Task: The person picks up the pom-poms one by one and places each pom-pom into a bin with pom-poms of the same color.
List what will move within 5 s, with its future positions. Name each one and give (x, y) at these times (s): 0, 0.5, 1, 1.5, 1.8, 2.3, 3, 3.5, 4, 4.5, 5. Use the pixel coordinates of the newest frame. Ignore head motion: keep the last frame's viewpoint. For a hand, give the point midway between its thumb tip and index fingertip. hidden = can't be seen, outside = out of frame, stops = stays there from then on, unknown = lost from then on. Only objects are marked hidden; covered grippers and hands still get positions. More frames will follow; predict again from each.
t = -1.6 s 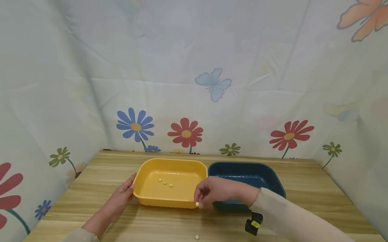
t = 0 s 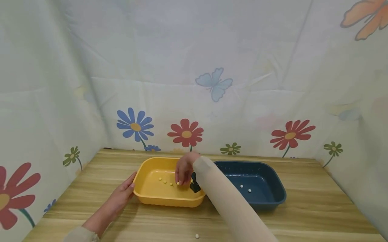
small white pom-pom: (197, 236) (197, 236) (197, 236) (197, 236) (197, 236) (197, 236) (197, 236) (197, 236) (197, 236) (199, 237) (209, 222)
right hand: (175, 182) (176, 186) (177, 186) (172, 174) (172, 166) (187, 180) (194, 221) (197, 234) (196, 234) (197, 234) (207, 221)

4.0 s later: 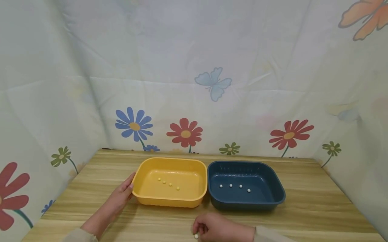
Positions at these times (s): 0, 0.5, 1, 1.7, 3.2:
small white pom-pom: (196, 236) (198, 236) (208, 221) (232, 181) (256, 192)
right hand: (195, 234) (196, 234) (206, 220) (228, 181) (251, 190)

